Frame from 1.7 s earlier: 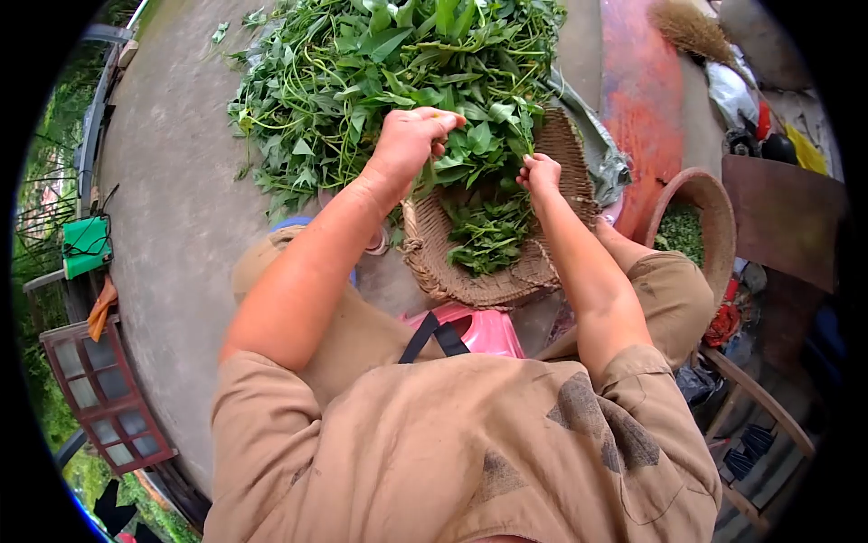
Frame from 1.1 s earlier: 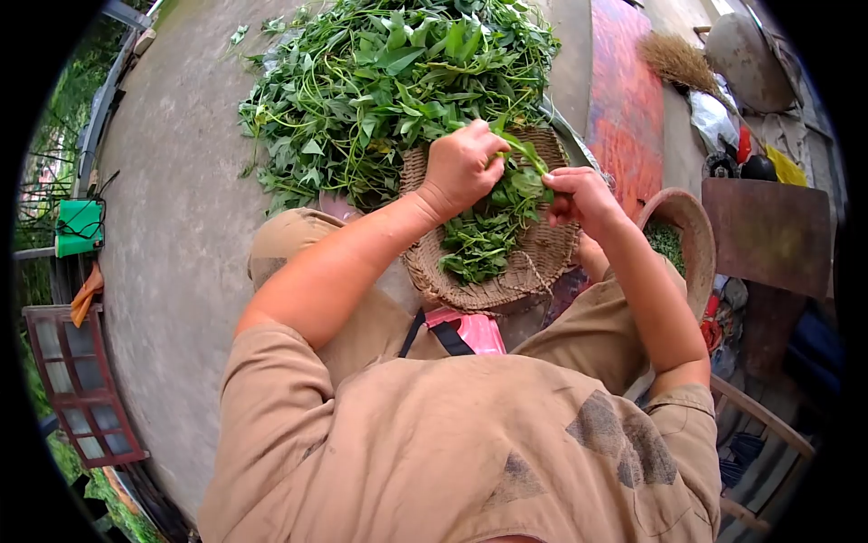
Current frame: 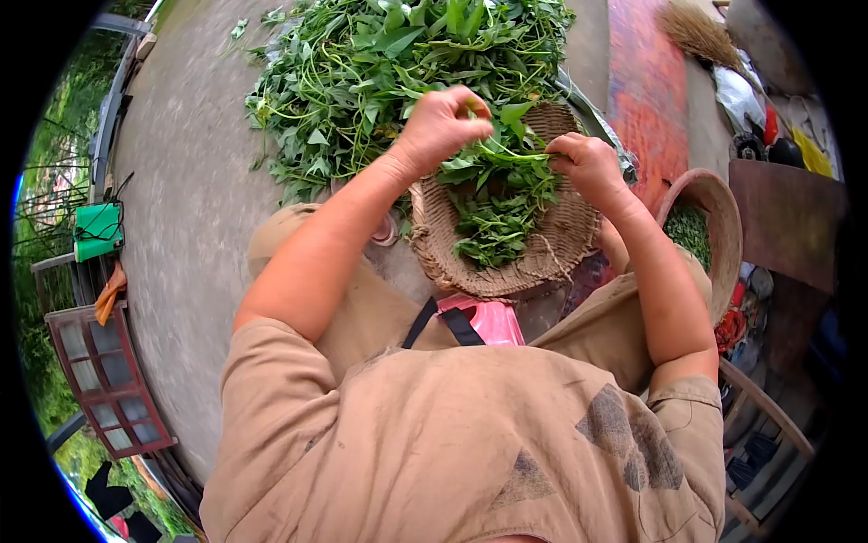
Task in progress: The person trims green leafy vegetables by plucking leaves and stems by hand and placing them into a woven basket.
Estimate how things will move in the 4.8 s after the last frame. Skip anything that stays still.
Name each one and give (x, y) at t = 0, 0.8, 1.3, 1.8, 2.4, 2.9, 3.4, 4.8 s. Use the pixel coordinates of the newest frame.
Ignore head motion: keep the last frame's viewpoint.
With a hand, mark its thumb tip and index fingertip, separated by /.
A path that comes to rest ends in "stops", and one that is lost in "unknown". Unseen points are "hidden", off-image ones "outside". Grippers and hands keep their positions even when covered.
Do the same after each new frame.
leafy green sprig: (509, 156) (498, 168) (517, 172) (513, 179) (516, 168) (517, 174) (521, 197) hidden
bunch of plucked green leaves: hidden hidden hidden hidden hidden hidden (443, 146) (436, 182)
left hand: (489, 127)/(486, 118) (470, 118)/(470, 127) (494, 172)/(496, 166) (491, 176)/(480, 177) (484, 147)/(483, 139) (488, 172)/(492, 165) (457, 102)/(464, 105) (481, 146)/(489, 136)
right hand: (552, 163)/(551, 150) (534, 176)/(539, 165) (537, 175)/(539, 166) (533, 185)/(537, 183) (543, 175)/(552, 184) (538, 176)/(545, 187) (543, 200)/(542, 205) (545, 135)/(534, 114)

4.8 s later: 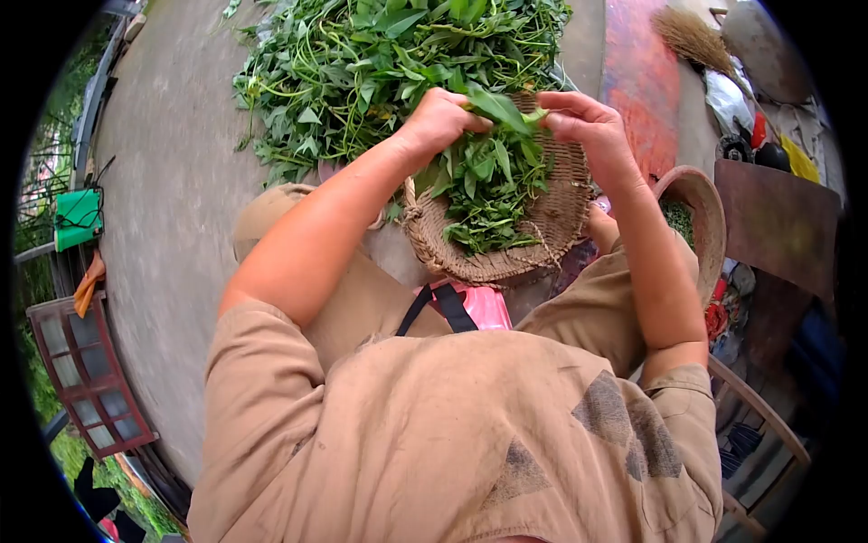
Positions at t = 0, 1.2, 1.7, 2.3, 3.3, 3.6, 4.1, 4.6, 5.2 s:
leafy green sprig: (510, 117) (517, 120) (514, 139) (496, 165) (505, 157) (511, 165) (515, 153) stops
left hand: (488, 126)/(496, 117) (495, 107)/(494, 98) (517, 141)/(505, 133) (491, 118)/(486, 120) (510, 160)/(504, 155) (492, 125)/(493, 131) (513, 150)/(524, 155) (509, 137)/(520, 150) (497, 130)/(499, 139)
right hand: (554, 119)/(543, 99) (545, 125)/(551, 130) (525, 139)/(527, 144) (522, 156)/(523, 155) (516, 158)/(515, 150) (536, 149)/(531, 141) (537, 132)/(534, 124) (533, 130)/(525, 120) (543, 138)/(541, 130)

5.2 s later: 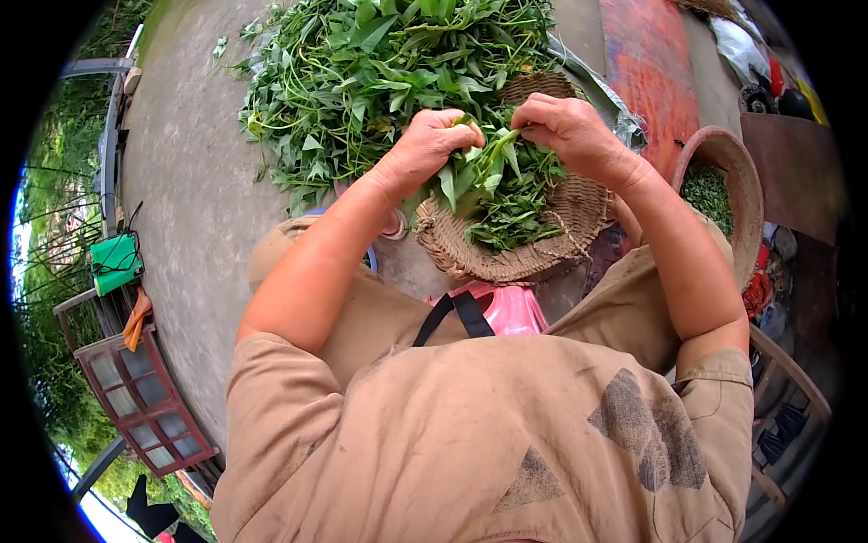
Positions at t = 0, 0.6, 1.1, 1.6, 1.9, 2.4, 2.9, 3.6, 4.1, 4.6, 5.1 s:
leafy green sprig: hidden hidden hidden hidden hidden hidden hidden hidden hidden (461, 143) (519, 141)
bunch of plucked green leaves: hidden hidden (434, 155) (434, 153) (434, 152) (447, 190) (445, 189) (429, 148) (415, 154) (410, 193) (442, 193)
left hand: (475, 134)/(480, 143) (485, 146)/(475, 157) (455, 127)/(456, 130) (486, 162)/(477, 156) (447, 117)/(450, 122) (484, 159)/(491, 161) (473, 150)/(476, 157) (414, 108)/(411, 118) (420, 100)/(424, 105) (445, 141)/(446, 147) (493, 168)/(498, 164)
right hand: (526, 133)/(522, 125) (508, 151)/(502, 139) (537, 149)/(538, 144) (520, 160)/(523, 154) (536, 135)/(541, 132) (527, 135)/(530, 129) (521, 133)/(521, 123) (510, 170)/(515, 171) (511, 195)/(505, 170) (497, 170)/(477, 132) (553, 89)/(549, 81)

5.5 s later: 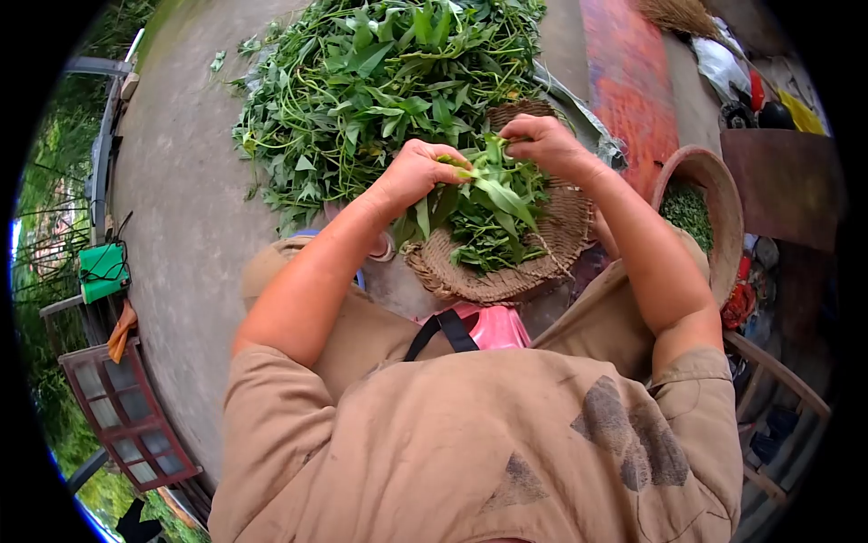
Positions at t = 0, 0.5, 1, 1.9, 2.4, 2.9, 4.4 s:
leafy green sprig: (494, 174) (476, 151) (480, 169) (481, 168) (479, 162) (479, 169) (483, 160)
bunch of plucked green leaves: (431, 201) (394, 138) (422, 179) (435, 205) (407, 190) (419, 213) (407, 172)
left hand: (467, 179)/(470, 174) (408, 120)/(409, 114) (465, 171)/(458, 164) (455, 175)/(453, 172) (428, 139)/(433, 144) (456, 173)/(458, 178) (462, 168)/(464, 157)
right hand: (512, 155)/(500, 142) (517, 148)/(521, 148) (494, 170)/(497, 174) (501, 163)/(505, 169) (514, 163)/(513, 163) (501, 163)/(498, 160) (512, 155)/(514, 148)

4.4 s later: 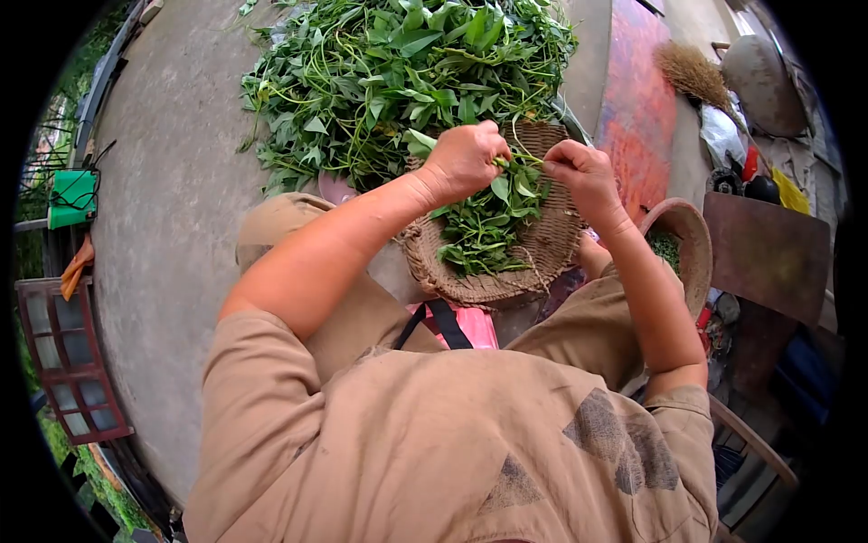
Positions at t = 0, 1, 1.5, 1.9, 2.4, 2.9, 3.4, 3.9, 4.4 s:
leafy green sprig: (521, 163) (510, 169) (517, 185) (511, 171) hidden hidden hidden hidden hidden
bunch of plucked green leaves: (441, 156) (453, 186) (450, 155) (472, 207) (279, 122) (285, 259) hidden hidden hidden
left hand: (499, 165)/(503, 156) (485, 134)/(480, 145) (504, 186)/(512, 175) (515, 179)/(503, 172) (220, 68)/(238, 74) (268, 249)/(259, 248) (230, 197)/(234, 194) (460, 131)/(467, 128) (468, 146)/(471, 145)
right hand: (548, 166)/(551, 160) (536, 173)/(539, 180) (524, 184)/(529, 191) (515, 184)/(522, 177) (516, 235)/(515, 230) (512, 287)/(506, 279) (494, 242)/(486, 224) (452, 213)/(459, 193) (491, 215)/(481, 185)

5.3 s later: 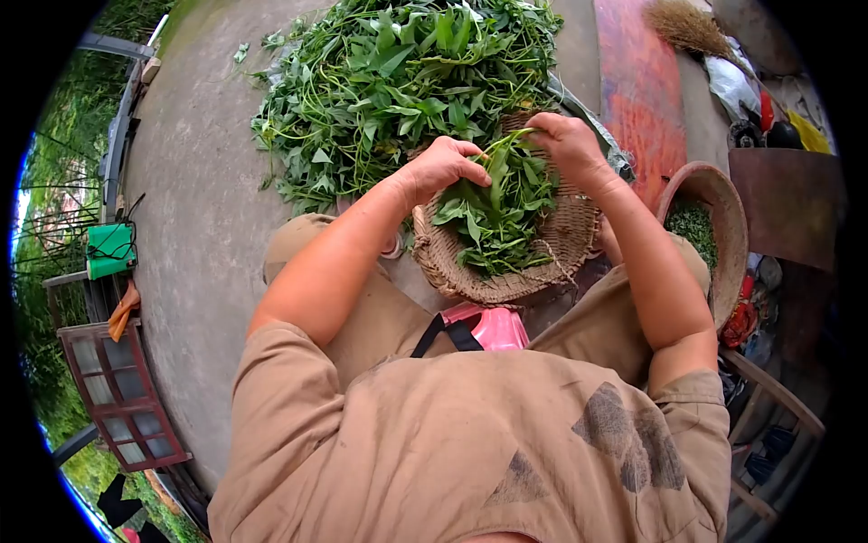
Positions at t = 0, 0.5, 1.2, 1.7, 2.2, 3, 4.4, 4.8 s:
leafy green sprig: (502, 156) (500, 165) (483, 203) (481, 190) (484, 188) (487, 179) (487, 161) (496, 162)
left hand: (486, 177)/(492, 168) (477, 138)/(475, 131) (487, 170)/(481, 166) (467, 151)/(468, 153) (484, 179)/(483, 186) (476, 172)/(480, 178) (444, 130)/(451, 133) (481, 165)/(479, 160)
right hand: (527, 136)/(528, 127) (531, 159)/(536, 157) (499, 185)/(496, 178) (517, 179)/(512, 171) (514, 178)/(506, 165) (512, 174)/(513, 168) (525, 154)/(542, 168) (511, 157)/(528, 171)

